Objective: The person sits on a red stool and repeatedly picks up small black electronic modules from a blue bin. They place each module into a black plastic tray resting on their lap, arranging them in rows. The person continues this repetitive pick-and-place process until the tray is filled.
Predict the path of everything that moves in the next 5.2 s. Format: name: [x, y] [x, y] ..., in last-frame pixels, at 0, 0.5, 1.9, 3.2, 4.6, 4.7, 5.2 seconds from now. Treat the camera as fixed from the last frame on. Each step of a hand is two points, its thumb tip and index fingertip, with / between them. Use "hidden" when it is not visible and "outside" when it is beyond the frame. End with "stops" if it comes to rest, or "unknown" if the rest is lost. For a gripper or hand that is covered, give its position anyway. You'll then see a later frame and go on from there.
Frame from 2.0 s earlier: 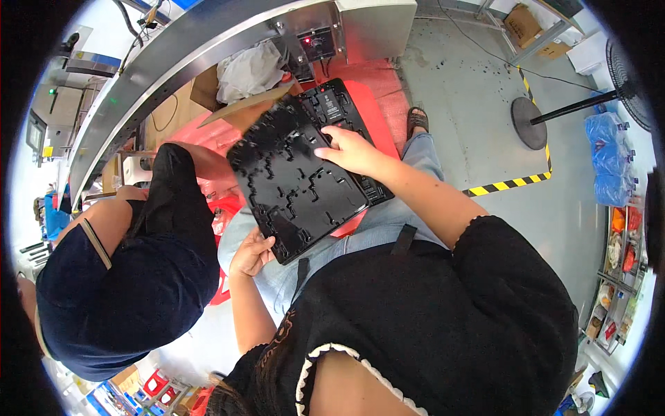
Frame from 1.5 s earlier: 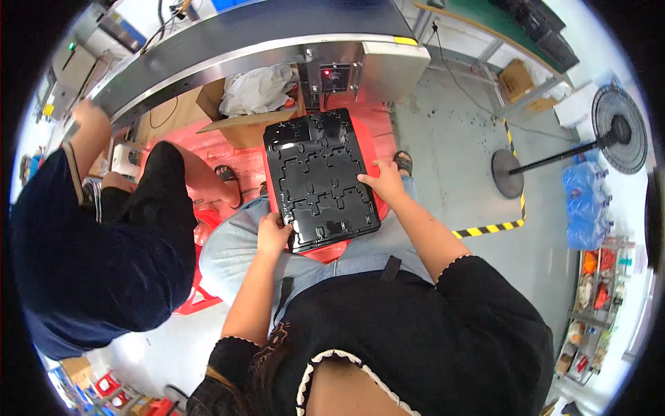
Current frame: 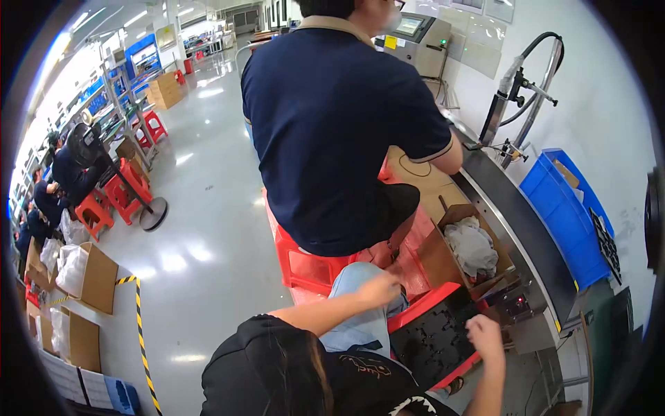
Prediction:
black battery module: hidden hidden [535, 221] [469, 317] [475, 314] stops
black battery module: hidden hidden [508, 181] [499, 290] [468, 301] stops
black battery module: hidden hidden [491, 151] [491, 151] [487, 323] stops
black battery module: hidden hidden hidden [519, 195] hidden hidden [537, 248]
left hand: [399, 298]/[404, 282] [394, 359]/[407, 341] [435, 254]/[444, 249] [484, 301]/[515, 282] [523, 207]/[528, 196] [527, 214]/[530, 200] [534, 250]/[548, 229]
right hand: [469, 326]/[470, 329] [422, 367]/[446, 354] [560, 248]/[580, 231] [469, 316]/[477, 309] [479, 325]/[478, 316] [475, 328]/[477, 319] [460, 345]/[475, 332]

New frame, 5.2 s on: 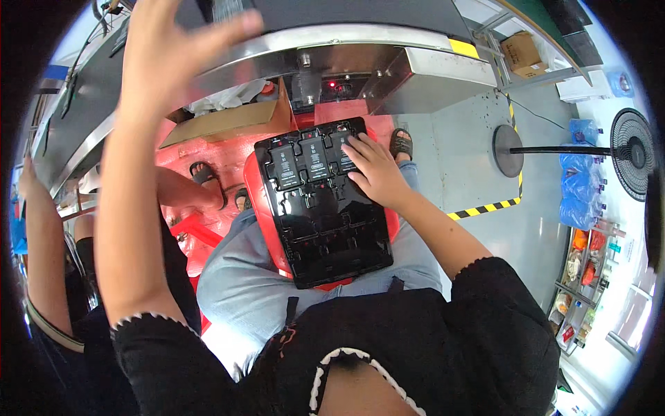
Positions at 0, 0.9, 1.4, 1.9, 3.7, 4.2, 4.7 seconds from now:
black battery module: [229, 10] [298, 216] stops
black battery module: [118, 40] outside [311, 89] [350, 190] [359, 202] stops
black battery module: [69, 96] [69, 96] [124, 63] [206, 39] [330, 209] stops
black battery module: hidden [53, 112] hidden hidden outside [352, 236] [344, 256]
black battery module: hidden hidden hidden hidden outside [251, 53] [329, 147]
left hand: [236, 14]/outside [281, 216]/[275, 189] [156, 20]/outside [249, 71]/outside [252, 66]/[239, 34] unknown
right hand: [352, 175]/[344, 146] outside [342, 93]/[316, 67] [357, 182]/[354, 169] outside [356, 221]/[341, 209] [359, 216]/[359, 202]

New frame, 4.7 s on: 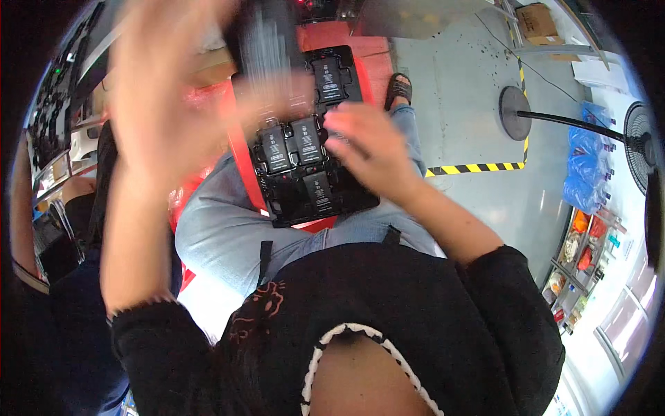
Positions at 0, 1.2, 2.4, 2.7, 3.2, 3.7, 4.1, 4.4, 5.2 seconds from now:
black battery module: hidden hidden hidden hidden hidden hidden hidden outside [268, 85]
black battery module: hidden hidden hidden hidden hidden hidden hidden [65, 115] [243, 105]
left hand: [278, 164]/[266, 55] [301, 189]/[296, 161] [258, 177]/[240, 167] [262, 166]/[250, 160] [264, 173]/[253, 168] [205, 146]/[197, 135] unknown

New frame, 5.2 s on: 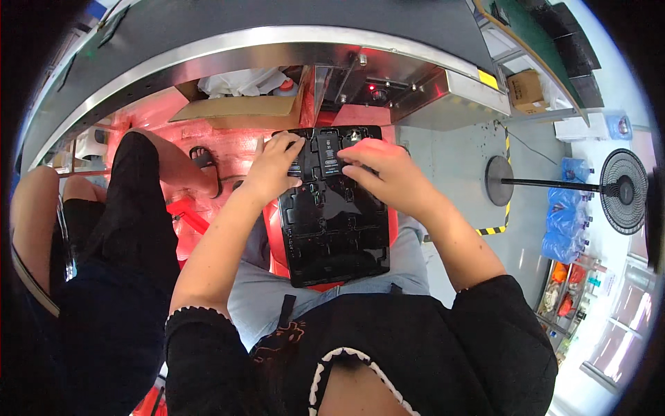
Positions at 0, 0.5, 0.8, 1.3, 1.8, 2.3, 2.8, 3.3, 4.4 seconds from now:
black battery module: [106, 11] [106, 11] [106, 11] [106, 11] [361, 160] stops
black battery module: [112, 28] [112, 28] [112, 28] [112, 28] [168, 64] [248, 122] [328, 185] [303, 210] [308, 213]
black battery module: [65, 73] [65, 73] [65, 73] [65, 73] [65, 73] [65, 73] [65, 73] [65, 73] [358, 200]
left hand: [295, 183]/[304, 137] [323, 170]/[327, 133] [321, 169]/[333, 135] [320, 153]/[329, 132] outside outside [330, 209]/[336, 142] [318, 237]/[305, 204] [399, 80]/outside
right hand: [346, 173]/[342, 154] [407, 5]/outside outside outside [354, 155]/[346, 140] [364, 192]/[365, 164] [382, 188]/[384, 164] outside [363, 192]/[356, 182]

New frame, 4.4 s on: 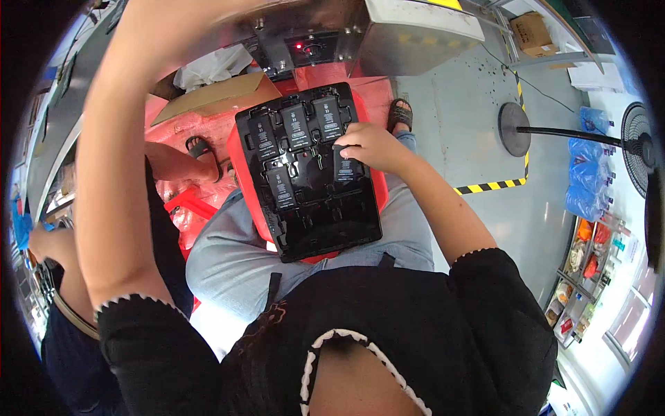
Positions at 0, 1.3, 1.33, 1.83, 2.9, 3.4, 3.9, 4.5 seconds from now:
black battery module: hidden outside outside hidden [356, 217] [356, 223] stops
black battery module: outside outside outside hidden outside outside [398, 198] [325, 219]
black battery module: hidden [87, 47] [87, 47] [87, 47] [87, 47] outside [301, 69] [300, 210]
left hand: [300, 30]/outside [277, 148]/[277, 116] [269, 140]/[271, 108] [274, 149]/[272, 117] [357, 243]/[363, 218] outside [326, 178]/[360, 68] [314, 236]/[310, 205]
right hand: [346, 156]/[339, 146] outside outside unknown

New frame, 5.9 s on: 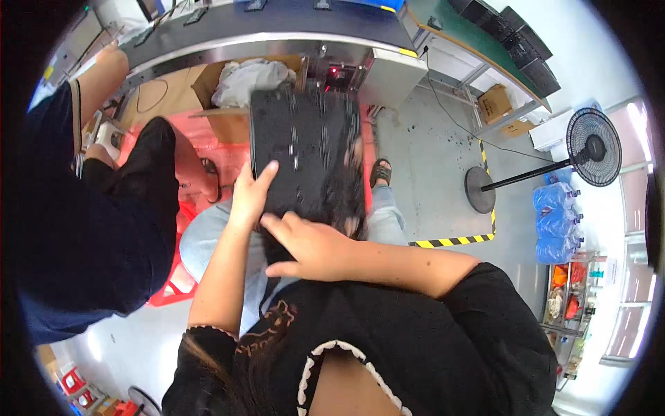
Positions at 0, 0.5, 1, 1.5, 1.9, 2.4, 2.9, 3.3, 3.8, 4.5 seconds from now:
black plastic tray: [308, 166] [313, 182] [313, 168] stops
black battery module: [323, 4] [323, 4] [408, 18] [319, 146] [311, 131] stops
black battery module: [256, 4] [256, 4] [256, 4] [267, 84] [278, 137] [279, 146] [288, 127] stops
black battery module: [195, 16] [195, 16] [195, 16] [195, 16] [195, 16] [195, 16] [411, 26] [323, 148] [328, 139] [331, 139]
black battery module: [143, 36] [143, 36] [143, 36] [143, 36] [143, 36] [143, 36] [330, 22] [299, 100] [268, 216] [271, 222]
black battery module: hidden [122, 54] [122, 54] [122, 54] [122, 54] [122, 54] hidden hidden hidden [400, 24]
left hand: [272, 166]/[271, 160] [281, 179]/[263, 160] [331, 9]/outside [329, 10]/outside [278, 151]/[276, 113] [278, 164]/[279, 138] [338, 10]/outside [369, 16]/outside [282, 190]/[287, 151] [284, 199]/[293, 166]
right hand: [278, 272]/[269, 220] [390, 3]/[392, 7] [394, 12]/[400, 13] [325, 132]/[321, 121] [316, 120]/[312, 111] [380, 1]/[398, 6] [409, 18]/[410, 16] [332, 131]/[335, 126] [328, 141]/[344, 121] [391, 16]/[400, 20]

